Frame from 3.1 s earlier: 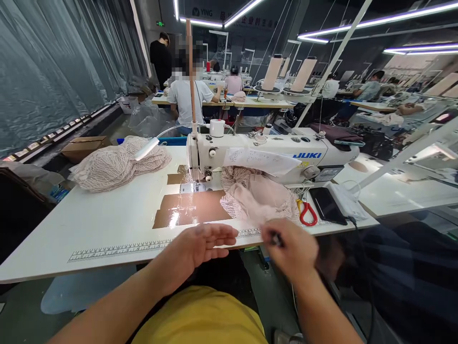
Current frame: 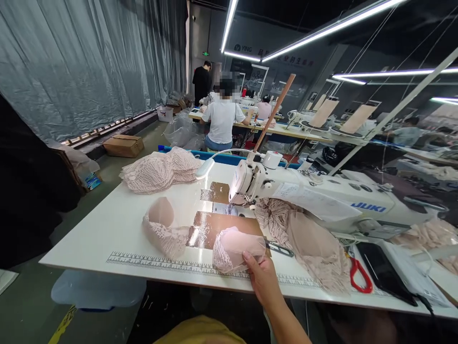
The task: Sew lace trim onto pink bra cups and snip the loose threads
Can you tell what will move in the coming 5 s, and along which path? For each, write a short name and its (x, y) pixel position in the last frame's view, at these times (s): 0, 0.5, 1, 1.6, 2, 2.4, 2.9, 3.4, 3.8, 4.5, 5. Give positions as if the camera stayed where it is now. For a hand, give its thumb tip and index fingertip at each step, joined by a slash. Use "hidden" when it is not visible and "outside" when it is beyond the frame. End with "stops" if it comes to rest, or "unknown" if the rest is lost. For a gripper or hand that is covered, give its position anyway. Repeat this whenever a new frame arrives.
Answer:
pink lace bra cup: (238, 250) (236, 250) (244, 253) (243, 254) (241, 251) (245, 259) (244, 271) (231, 259) (227, 274) (230, 268) (223, 249)
right hand: (245, 250)/(240, 243) (244, 252)/(241, 240) (253, 251)/(249, 237) (251, 252)/(246, 245) (250, 249)/(245, 240) (257, 247)/(249, 240) (294, 256)/(285, 250) (238, 299)/(233, 298) (251, 274)/(246, 273) (229, 255)/(223, 251) (240, 238)/(227, 249)

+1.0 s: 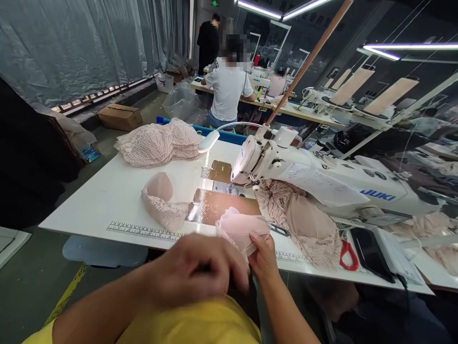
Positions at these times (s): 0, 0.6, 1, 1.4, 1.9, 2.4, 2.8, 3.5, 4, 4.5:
pink lace bra cup: (242, 230) (241, 232) (240, 229) (244, 237) (242, 248) (229, 236) (225, 249) (228, 244) (222, 226) (223, 217)
left hand: (228, 284)/(230, 282) (231, 196)/(228, 190) (228, 216)/(227, 218) (241, 254)/(242, 248) (193, 244)/(194, 239) (167, 213)/(171, 195) (183, 229)/(190, 227) (211, 242)/(219, 232) (219, 214)/(214, 229) (225, 230)/(228, 216)
right hand: (252, 230)/(248, 216) (250, 230)/(245, 223) (249, 227)/(245, 218) (258, 226)/(249, 219) (294, 237)/(285, 230) (234, 271)/(228, 269) (250, 250)/(245, 250) (228, 231)/(222, 228) (240, 216)/(226, 226) (231, 216)/(229, 227)

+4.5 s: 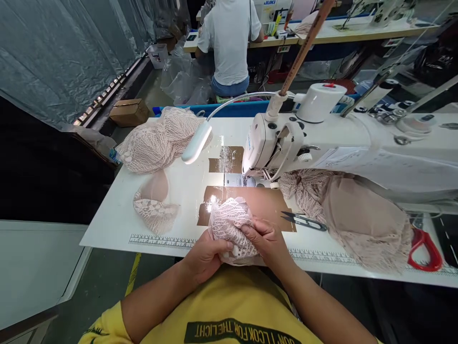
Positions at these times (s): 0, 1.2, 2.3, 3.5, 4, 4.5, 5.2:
pink lace bra cup: (234, 227) (230, 247) (234, 255) (221, 195) (224, 200) (223, 190) (224, 185)
left hand: (236, 246)/(241, 223) (221, 255)/(225, 225) (230, 231)/(226, 246) (248, 206)/(243, 211) (245, 196)/(249, 192) (239, 191)/(247, 185) (238, 188)/(243, 178)
right hand: (243, 227)/(244, 238) (230, 239)/(235, 245) (234, 232)/(239, 240) (258, 203)/(246, 205) (258, 199)/(245, 195) (259, 198)/(243, 187) (257, 197)/(244, 188)

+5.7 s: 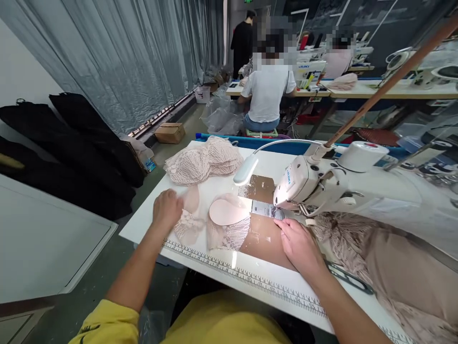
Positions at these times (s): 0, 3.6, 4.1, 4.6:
pink lace bra cup: (188, 216) (285, 290) (284, 287) (303, 298)
right hand: (284, 229)/(273, 221) (308, 288)/(297, 273) (307, 284)/(301, 271) (335, 289)/(326, 272)

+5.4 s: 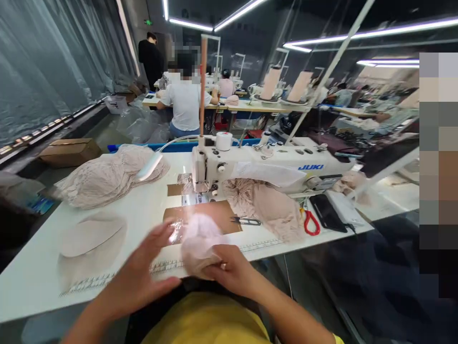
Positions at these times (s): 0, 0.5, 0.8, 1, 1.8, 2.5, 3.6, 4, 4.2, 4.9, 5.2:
pink lace bra cup: (201, 245) (189, 249) (193, 264) (197, 250) (200, 244) (215, 231) (190, 253) (190, 247) (192, 248) (181, 207) (182, 206)
left hand: (170, 270)/(172, 228) (175, 257)/(189, 249) (186, 264)/(189, 228) (182, 265)/(192, 251) (181, 251)/(176, 256) (171, 264)/(178, 253) (190, 233)/(188, 241) (191, 232)/(190, 240) (192, 225)/(188, 236) (200, 216)/(202, 219) (203, 212)/(200, 222)
right hand: (210, 265)/(209, 267) (204, 244)/(202, 242) (194, 268)/(199, 276) (198, 250)/(201, 248) (213, 224)/(217, 232) (211, 218)/(213, 221) (192, 231)/(194, 235) (193, 232)/(199, 237) (192, 225)/(197, 230) (211, 209)/(204, 210) (210, 215)/(201, 216)

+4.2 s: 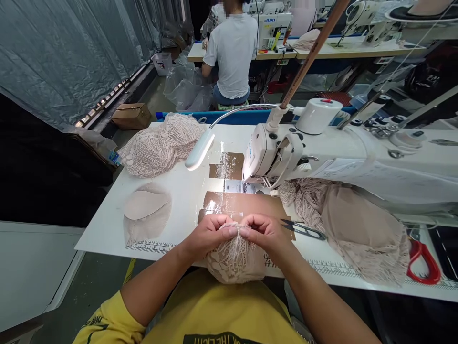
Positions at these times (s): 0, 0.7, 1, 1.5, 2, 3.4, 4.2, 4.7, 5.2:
pink lace bra cup: (235, 255) (222, 194) (223, 193) (223, 191) (222, 189) (234, 228) (221, 207) stops
left hand: (238, 228)/(231, 236) (242, 207)/(243, 210) (250, 209)/(244, 218) (241, 197)/(247, 197) (241, 194)/(244, 191) (240, 212)/(244, 196) (236, 213)/(242, 210) (239, 212)/(236, 214) (234, 208)/(234, 212)
right hand: (239, 229)/(243, 233) (259, 204)/(248, 203) (254, 210)/(243, 207) (255, 205)/(243, 196) (257, 206)/(244, 197) (257, 205)/(245, 198) (263, 207)/(248, 201) (263, 207)/(249, 202) (257, 220)/(243, 215)

